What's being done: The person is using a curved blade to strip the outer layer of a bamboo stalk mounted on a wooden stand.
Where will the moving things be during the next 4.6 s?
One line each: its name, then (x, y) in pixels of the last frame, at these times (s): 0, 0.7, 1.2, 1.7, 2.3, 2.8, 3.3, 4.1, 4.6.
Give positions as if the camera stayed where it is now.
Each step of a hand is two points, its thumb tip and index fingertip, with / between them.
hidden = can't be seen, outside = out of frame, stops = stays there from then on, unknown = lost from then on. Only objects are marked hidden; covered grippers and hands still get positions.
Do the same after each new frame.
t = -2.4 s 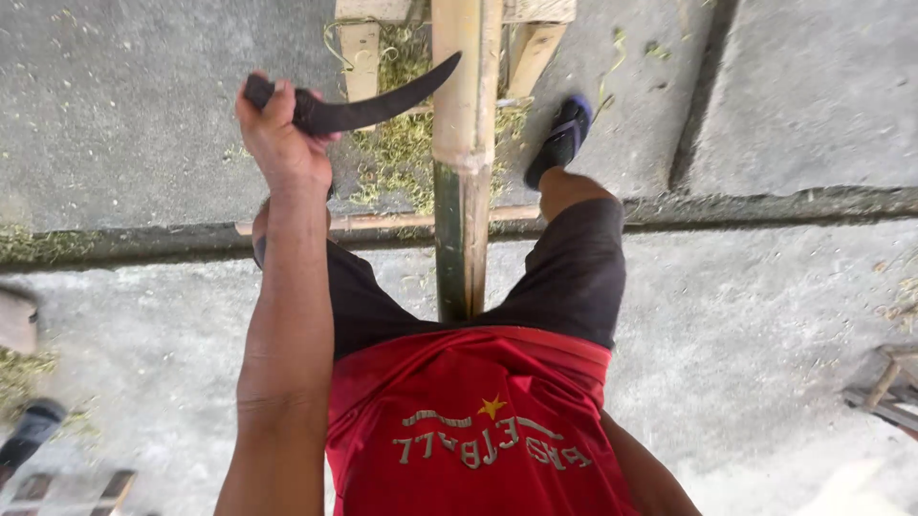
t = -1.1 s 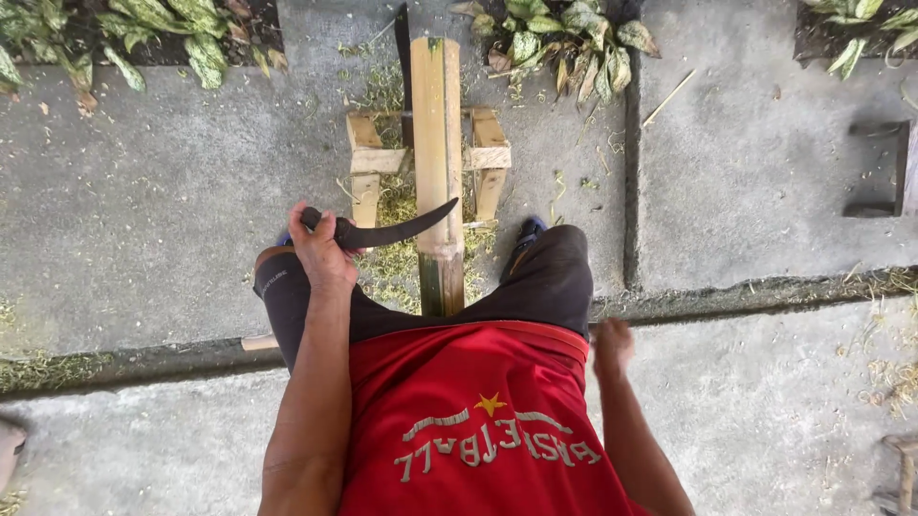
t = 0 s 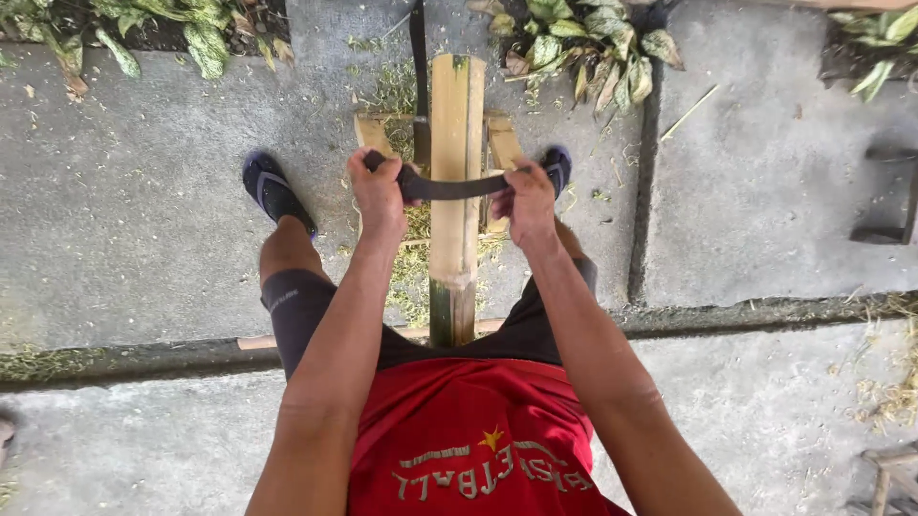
curved knife with dark handle: (446, 189) (452, 119) (456, 72) (456, 114) (452, 109) (459, 83) (460, 86) (462, 111) (466, 106)
left hand: (395, 158)/(376, 150) (405, 80)/(386, 71) (411, 81)/(395, 66) (412, 97)/(398, 83) (405, 66)/(390, 58) (416, 58)/(406, 45) (412, 70)/(411, 69) (415, 74)/(405, 62) (422, 62)/(411, 48)
right hand: (508, 173)/(507, 162) (522, 85)/(522, 68) (531, 54)/(529, 47) (530, 109)/(523, 109) (521, 82)/(525, 62) (539, 67)/(534, 49) (538, 43)/(532, 38) (534, 93)/(527, 77) (541, 75)/(534, 70)

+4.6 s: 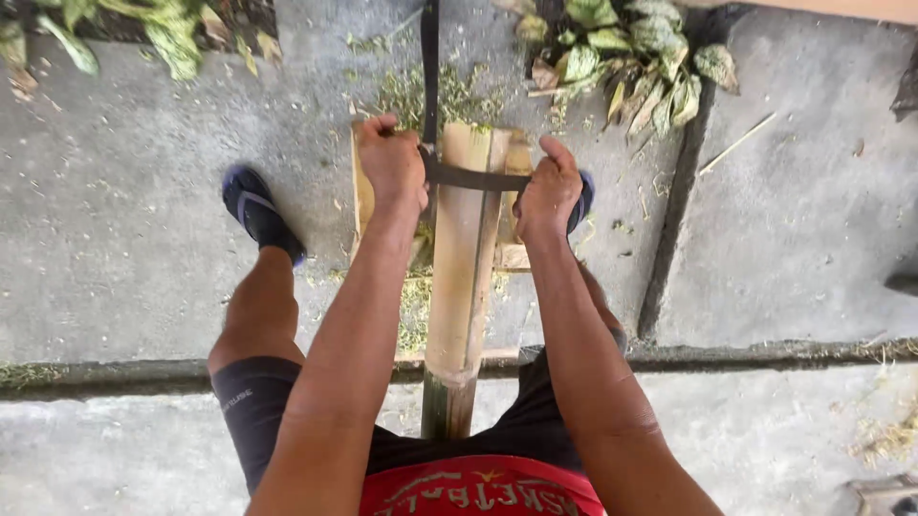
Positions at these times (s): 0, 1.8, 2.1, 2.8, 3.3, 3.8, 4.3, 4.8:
curved knife with dark handle: (462, 178) (452, 167) (456, 156) (449, 163) (454, 200) (454, 203) (448, 165) (453, 174)
left hand: (410, 129)/(396, 110) (397, 130)/(377, 119) (402, 147)/(386, 135) (394, 141)/(384, 125) (396, 153)/(399, 148) (397, 144)/(408, 144) (391, 140)/(399, 139) (398, 134)/(386, 119)
right hand: (554, 143)/(546, 132) (548, 144)/(541, 122) (555, 139)/(541, 145) (540, 166)/(531, 151) (549, 157)/(540, 153) (549, 162)/(546, 148) (552, 91)/(551, 126) (545, 140)/(537, 129)

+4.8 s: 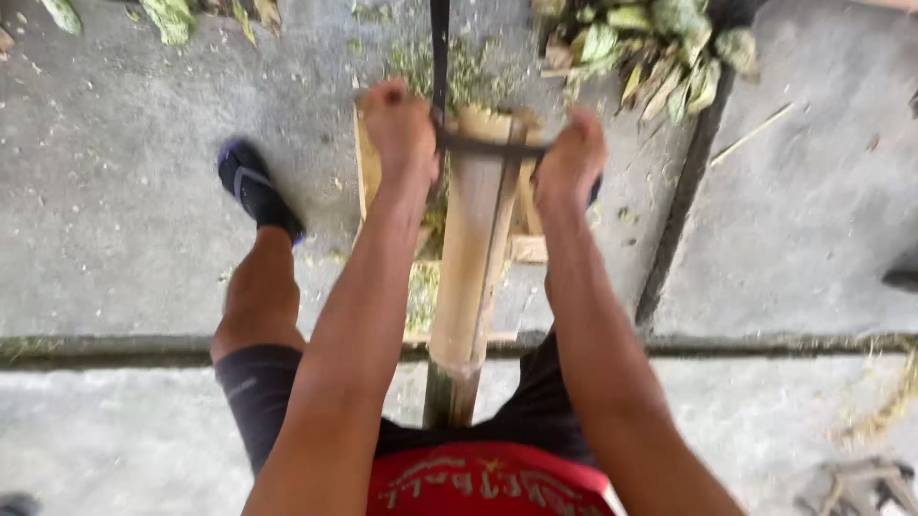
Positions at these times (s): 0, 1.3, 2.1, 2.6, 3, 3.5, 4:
curved knife with dark handle: (475, 146) (468, 173) (467, 137) (335, 198) (312, 371) (306, 378) (322, 369)
left hand: (419, 102)/(407, 85) (412, 125)/(395, 111) (416, 110)/(410, 89) (257, 184)/(228, 174) (237, 370)/(219, 364) (235, 383)/(218, 385) (247, 379)/(231, 376)
right hand: (573, 113)/(565, 101) (566, 150)/(565, 131) (566, 132)/(567, 108) (504, 140)/(508, 99) (476, 272)/(451, 240) (437, 354)/(437, 308) (456, 282)/(441, 245)

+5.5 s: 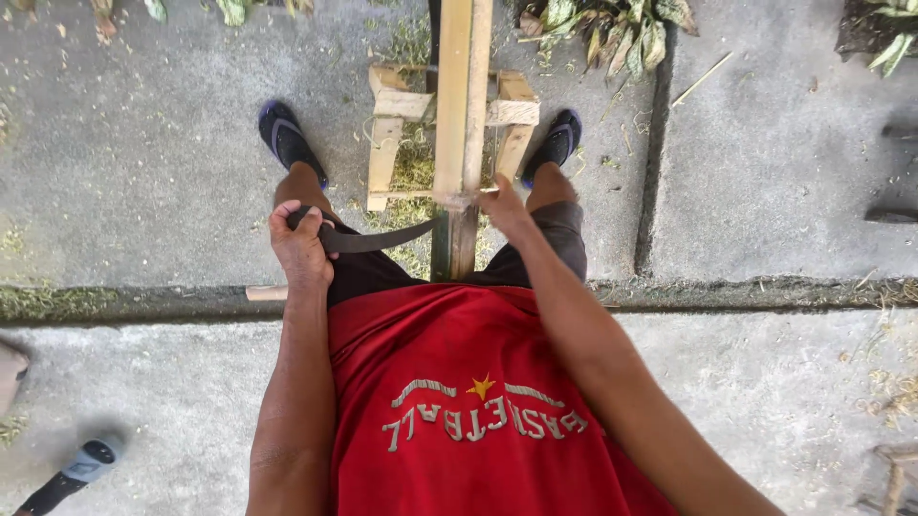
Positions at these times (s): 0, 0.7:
curved knife with dark handle: (366, 242) (361, 215)
right hand: (476, 193)/(498, 172) (458, 202)/(481, 195)

